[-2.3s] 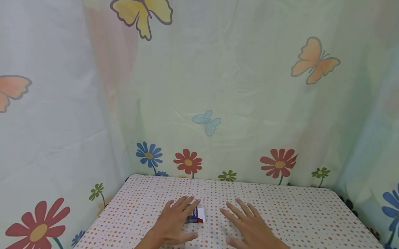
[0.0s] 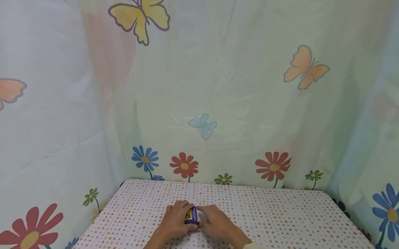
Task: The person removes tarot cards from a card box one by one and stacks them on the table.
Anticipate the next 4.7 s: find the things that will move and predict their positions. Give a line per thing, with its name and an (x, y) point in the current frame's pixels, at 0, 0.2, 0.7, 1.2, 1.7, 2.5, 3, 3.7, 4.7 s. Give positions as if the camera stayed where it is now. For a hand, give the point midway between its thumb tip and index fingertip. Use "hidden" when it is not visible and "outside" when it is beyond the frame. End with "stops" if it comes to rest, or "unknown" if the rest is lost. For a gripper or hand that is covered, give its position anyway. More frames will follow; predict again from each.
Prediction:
purple and yellow tarot card box: (191, 215) (192, 216) (196, 218) (198, 220) (202, 221) (203, 224) stops
left hand: (204, 216) (206, 216) (210, 220) (213, 221) (217, 221) (218, 224) stops
right hand: (207, 215) (206, 215) (209, 216) (212, 219) (217, 220) (220, 221) (220, 225) (221, 225) (225, 223)

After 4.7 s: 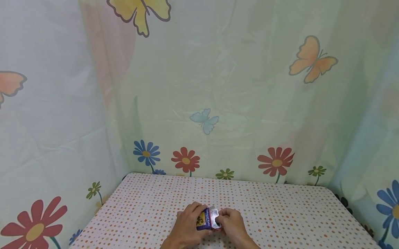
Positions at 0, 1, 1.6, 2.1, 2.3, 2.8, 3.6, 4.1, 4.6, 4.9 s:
right hand: (225, 218) (230, 212) (231, 210) (232, 207) stops

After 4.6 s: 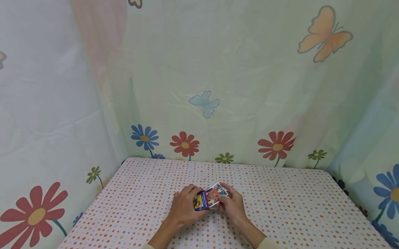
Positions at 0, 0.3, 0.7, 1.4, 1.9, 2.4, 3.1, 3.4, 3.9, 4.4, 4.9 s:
tarot card with red-robed figure: (215, 194) (216, 194) (217, 198) (216, 197) (216, 197) (216, 197) (217, 197) (217, 197) (219, 198) (220, 201) (221, 205)
right hand: (228, 189) (229, 189) (230, 189) (227, 190) (228, 190) (229, 189) (230, 190) (231, 190) (232, 190) (234, 192) (235, 196)

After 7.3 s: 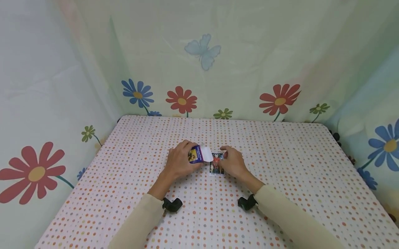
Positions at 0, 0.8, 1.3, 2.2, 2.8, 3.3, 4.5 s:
right hand: (229, 154) (227, 152) (225, 150) (218, 152) (213, 153) stops

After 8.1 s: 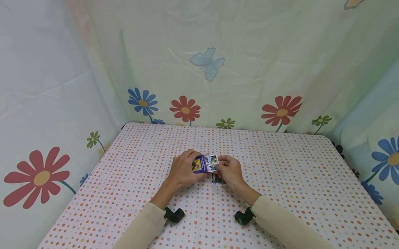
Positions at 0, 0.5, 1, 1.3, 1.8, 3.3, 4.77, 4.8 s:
right hand: (225, 162) (227, 162) (228, 162) (229, 162) (230, 161) (234, 153) (228, 154) (228, 155)

